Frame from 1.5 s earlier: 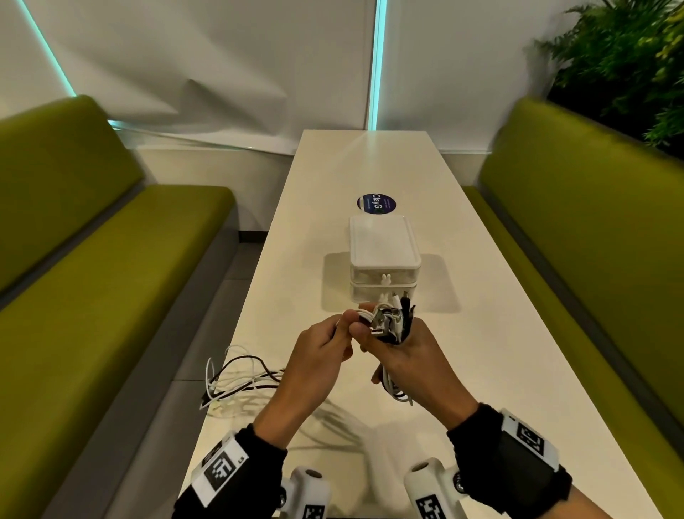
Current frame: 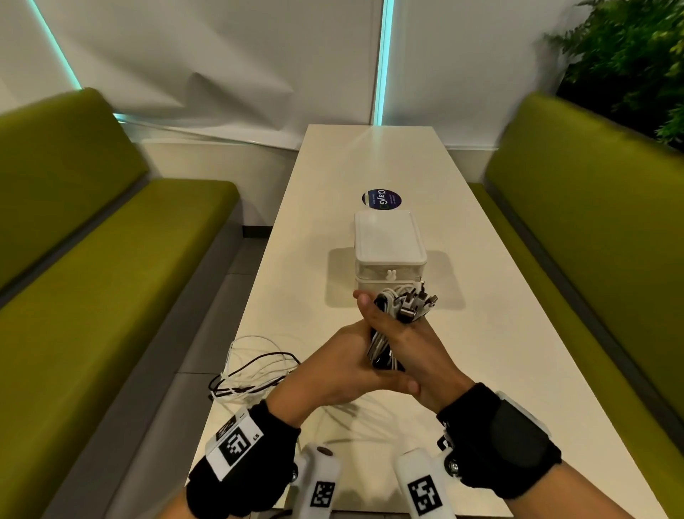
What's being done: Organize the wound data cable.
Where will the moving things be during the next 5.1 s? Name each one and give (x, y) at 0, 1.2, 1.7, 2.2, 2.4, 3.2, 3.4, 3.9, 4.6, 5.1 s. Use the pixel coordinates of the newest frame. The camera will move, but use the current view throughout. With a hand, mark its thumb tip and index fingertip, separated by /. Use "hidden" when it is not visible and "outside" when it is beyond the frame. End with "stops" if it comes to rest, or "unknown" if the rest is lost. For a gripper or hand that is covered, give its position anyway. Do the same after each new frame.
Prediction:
bundle of black and white data cables: (393, 326) (387, 307) (391, 309) (395, 309) (394, 313) (416, 305) (397, 309) (373, 344) (361, 363) (374, 320)
left hand: (416, 385)/(409, 325) (394, 356)/(397, 340) (393, 346)/(384, 334) (398, 356)/(385, 343) (392, 354)/(388, 336) (356, 388)/(325, 390) (357, 384)/(335, 381) (362, 367)/(359, 361) (352, 376)/(336, 367) (360, 344)/(356, 345)
right hand: (364, 300)/(357, 294) (352, 295)/(344, 293) (354, 292)/(352, 319) (367, 275)/(363, 295) (366, 281)/(369, 312) (377, 267)/(391, 300) (360, 297)/(371, 307) (326, 330)/(346, 349) (336, 400)/(351, 397) (358, 332)/(375, 337)

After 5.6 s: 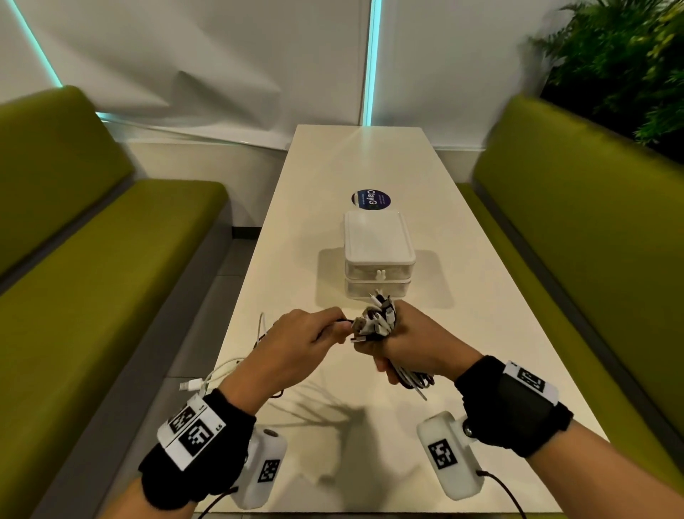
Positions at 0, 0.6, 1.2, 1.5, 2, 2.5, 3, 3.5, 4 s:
bundle of black and white data cables: (383, 334) (377, 328) (380, 336) (386, 328) (382, 332) (384, 326) (396, 320) (394, 334) (376, 340)
left hand: (349, 322)/(340, 340) (349, 288)/(368, 330) (372, 298)/(395, 307) (386, 307)/(388, 320) (392, 378)/(385, 364) (405, 376)/(388, 337) (390, 387)/(372, 369) (341, 393)/(324, 395) (345, 340)/(341, 352)
right hand: (358, 341)/(364, 349) (353, 299)/(351, 275) (347, 309)/(344, 292) (366, 296)/(347, 301) (362, 297)/(337, 315) (364, 293)/(356, 311) (378, 274)/(383, 303) (349, 321)/(375, 337) (333, 329)/(346, 347)

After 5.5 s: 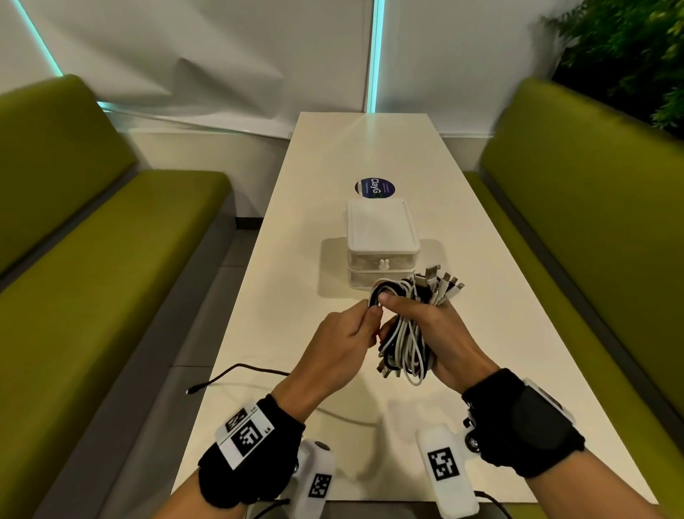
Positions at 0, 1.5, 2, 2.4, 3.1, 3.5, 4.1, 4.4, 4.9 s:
bundle of black and white data cables: (409, 325) (397, 327) (398, 326) (410, 320) (408, 344) (392, 350) (377, 357) (382, 354) (382, 330)
left hand: (379, 305)/(372, 337) (410, 376)/(409, 351) (408, 365)/(400, 355) (364, 381)/(356, 317) (317, 337)/(316, 345) (342, 310)/(348, 324) (350, 310)/(372, 296) (358, 300)/(372, 287) (409, 374)/(402, 331)
right hand: (381, 297)/(379, 301) (371, 310)/(366, 305) (370, 315)/(375, 323) (384, 304)/(389, 309) (371, 343)/(379, 342) (361, 346)/(357, 339) (348, 353)/(342, 336) (355, 342)/(347, 330) (358, 313)/(354, 306)

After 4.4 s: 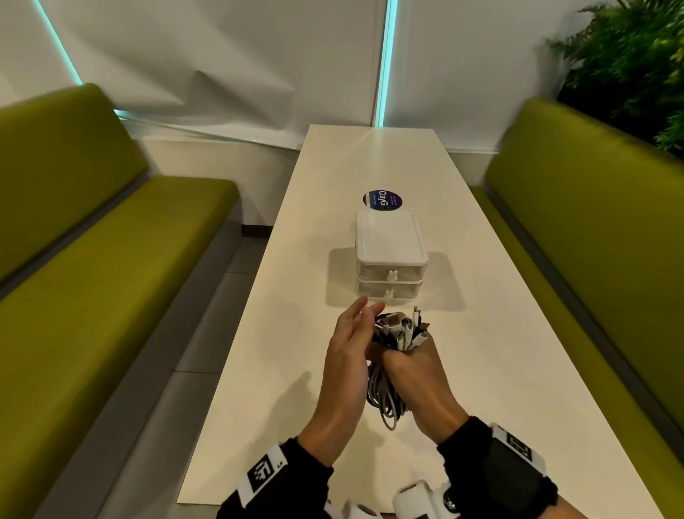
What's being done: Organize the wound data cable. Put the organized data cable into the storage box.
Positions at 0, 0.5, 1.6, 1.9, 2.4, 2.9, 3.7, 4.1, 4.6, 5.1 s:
bundle of black and white data cables: (392, 364) (393, 339) (399, 347) (405, 352) (398, 345) (403, 344) (405, 351) (417, 324) (411, 305) (432, 286)
left hand: (370, 309)/(383, 297) (420, 384)/(413, 342) (418, 386)/(413, 381) (423, 397)/(431, 374) (428, 393)/(434, 352) (414, 394)/(413, 382) (416, 404)/(420, 367) (423, 375)/(416, 370) (434, 343)/(427, 337) (398, 300)/(380, 293)
right hand: (365, 351)/(358, 339) (370, 322)/(366, 315) (392, 329)/(373, 304) (392, 345)/(366, 302) (376, 322)/(372, 316) (375, 334)/(360, 298) (375, 332)/(381, 322) (396, 320)/(402, 324) (391, 294)/(394, 293) (414, 279)/(407, 246)

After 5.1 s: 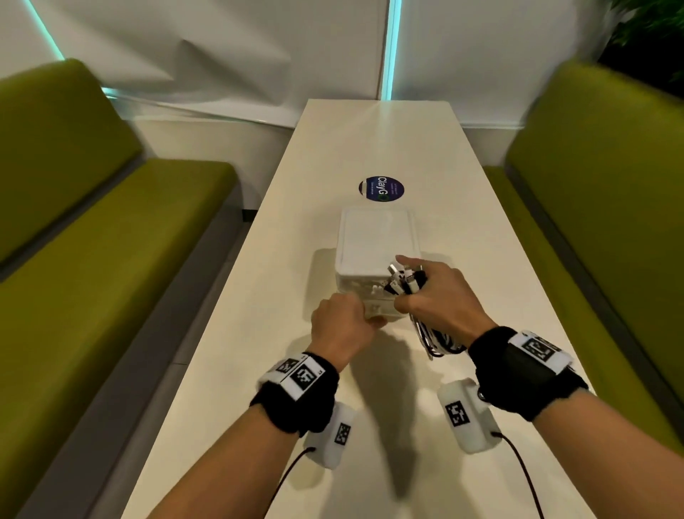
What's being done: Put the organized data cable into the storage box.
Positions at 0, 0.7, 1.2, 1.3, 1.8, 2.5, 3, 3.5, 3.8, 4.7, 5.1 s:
bundle of black and white data cables: (422, 310) (420, 357) (437, 405) (435, 405) (425, 401) (379, 421) (379, 410) (363, 415) (369, 410) (364, 406) (365, 400)
white plastic storage box: (376, 257) (370, 293) (373, 330) (371, 328) (369, 323) (374, 325) (374, 325) (373, 320) stops
clear plastic drawer: (376, 308) (371, 371) (363, 447) (364, 448) (372, 433) (366, 427) stops
left hand: (384, 319)/(364, 309) (376, 375)/(356, 370) (364, 482)/(333, 474) (363, 482)/(337, 458) (370, 472)/(371, 460) (347, 454)/(354, 441) (348, 406)/(350, 325) (361, 383)/(352, 327) stops
right hand: (398, 303)/(393, 257) (401, 349)/(406, 345) (408, 393)/(392, 337) (407, 393)/(388, 340) (400, 387)/(390, 338) (360, 402)/(378, 371) (360, 397)/(370, 392) (354, 386)/(362, 398) (355, 405)/(376, 379) (344, 406)/(370, 381) (345, 389)/(380, 351)

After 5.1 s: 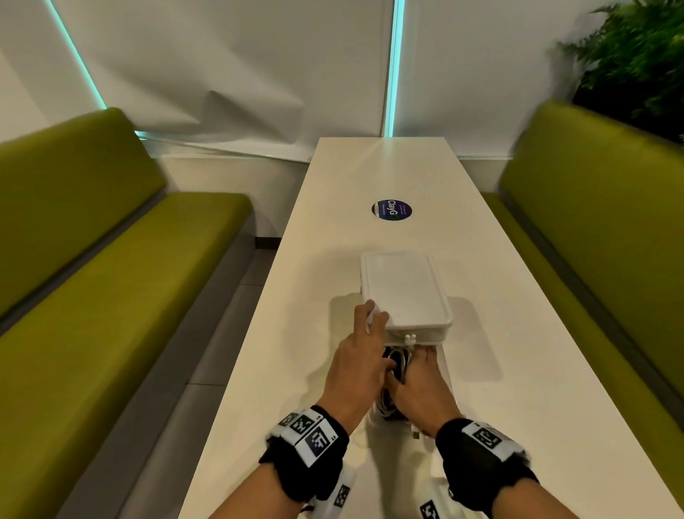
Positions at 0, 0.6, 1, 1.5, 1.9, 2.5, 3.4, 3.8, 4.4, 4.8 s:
bundle of black and white data cables: (395, 378) (398, 380) (401, 377) (402, 380) (403, 380) (407, 374) (404, 369) stops
clear plastic drawer: (400, 393) (400, 393) (400, 393) (400, 393) (405, 389) (408, 384) (409, 378) stops
left hand: (388, 360)/(386, 316) (383, 365)/(384, 316) (403, 366)/(384, 315) (388, 369)/(383, 316) (391, 364)/(386, 319) (392, 364)/(385, 320) (397, 372)/(383, 319) (396, 373)/(387, 321) (406, 388)/(384, 314) (402, 399)/(387, 314)
right hand: (379, 367)/(406, 337) (378, 383)/(415, 347) (384, 381)/(399, 346) (379, 400)/(396, 355) (396, 394)/(402, 368) (402, 405)/(405, 376) (409, 387)/(413, 380) (416, 430)/(410, 389) (418, 414)/(413, 375) (414, 400)/(417, 363)

